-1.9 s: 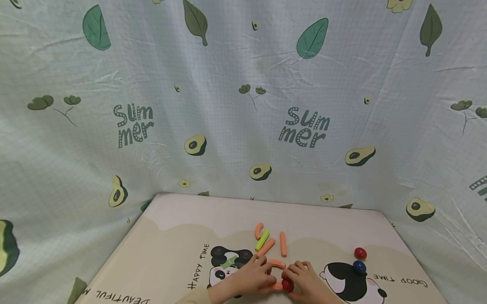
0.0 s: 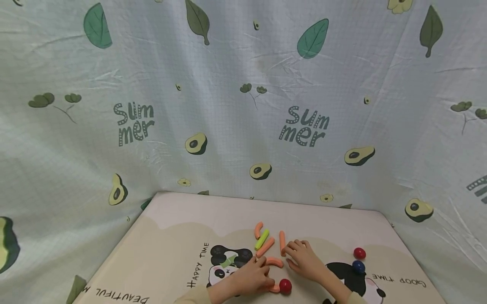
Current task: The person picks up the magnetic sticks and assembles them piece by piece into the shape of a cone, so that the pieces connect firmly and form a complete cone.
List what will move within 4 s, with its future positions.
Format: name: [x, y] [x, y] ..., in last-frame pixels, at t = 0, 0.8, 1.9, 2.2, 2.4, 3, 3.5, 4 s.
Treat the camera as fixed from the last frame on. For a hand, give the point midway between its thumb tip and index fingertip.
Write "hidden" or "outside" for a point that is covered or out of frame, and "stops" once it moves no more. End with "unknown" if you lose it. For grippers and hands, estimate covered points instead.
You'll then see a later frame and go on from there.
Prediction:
right hand: [281, 258] [269, 240] [254, 230] stops

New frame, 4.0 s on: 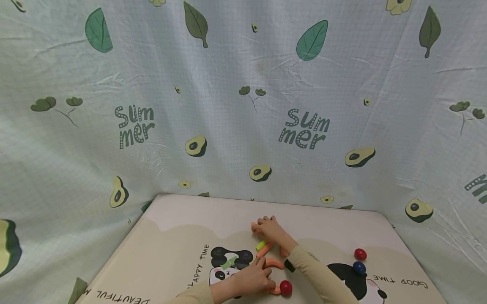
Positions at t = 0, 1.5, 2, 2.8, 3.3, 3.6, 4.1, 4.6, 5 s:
curved orange magnetic stick: [275, 291] [275, 292] [275, 292] [275, 292] [275, 291] [274, 292] [273, 290] [267, 286] hidden
curved orange magnetic stick: [255, 227] [264, 231] [267, 238] [277, 245] [281, 253] [287, 257] [292, 265] [293, 274] [291, 280]
right hand: [252, 232] [262, 233] [266, 239] [276, 246] [281, 253] [286, 258] [292, 266] [291, 273] [289, 277]

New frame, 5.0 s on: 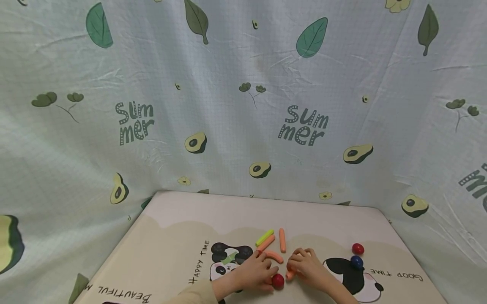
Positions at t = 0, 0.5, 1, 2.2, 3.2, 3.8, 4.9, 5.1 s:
curved orange magnetic stick: [291, 274] [289, 275] [285, 277] [283, 281] [286, 276] stops
left hand: [272, 281] [275, 283] [271, 285] [270, 285] [270, 273] [271, 265] [272, 260] [272, 259]
right hand: [288, 271] [285, 272] [282, 273] [280, 278] [303, 264] [324, 255] [349, 244] [350, 245]

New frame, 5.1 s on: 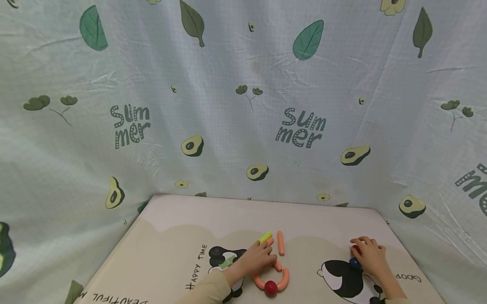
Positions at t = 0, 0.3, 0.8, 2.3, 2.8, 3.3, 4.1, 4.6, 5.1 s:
red magnetic ball: [355, 250] [356, 250] [356, 250] [348, 244] [334, 248] [324, 250] [305, 258] [295, 261] [290, 262]
right hand: [349, 247] [349, 248] [351, 249] [343, 245] [328, 249] [317, 251] [299, 259] [289, 263] [283, 263]

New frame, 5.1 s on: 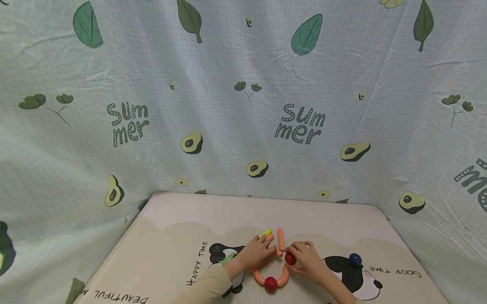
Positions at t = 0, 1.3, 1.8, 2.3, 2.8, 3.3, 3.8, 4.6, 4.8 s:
curved orange magnetic stick: [285, 276] [285, 276] [285, 276] [285, 276] [282, 280] [280, 282] stops
right hand: [283, 260] [278, 257] [280, 260] [283, 266] [280, 274] [277, 281] [276, 287] stops

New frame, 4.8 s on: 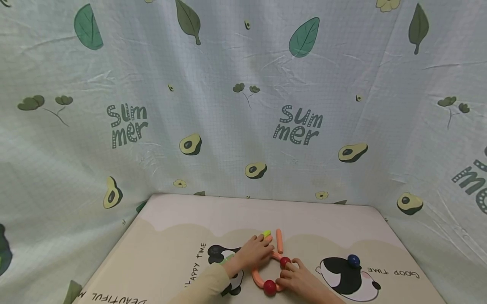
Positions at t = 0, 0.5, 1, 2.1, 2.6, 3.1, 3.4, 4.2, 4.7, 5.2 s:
lime green magnetic stick: [266, 234] [266, 234] [266, 234] [263, 234] [258, 235] [257, 236] [257, 235] [260, 235] [259, 233] [256, 238]
left hand: [268, 253] [264, 245] [257, 245] [256, 238] [249, 237] [248, 236] [248, 235] [257, 236] [257, 234] [255, 237]
right hand: [275, 290] [279, 268] [279, 265] stops

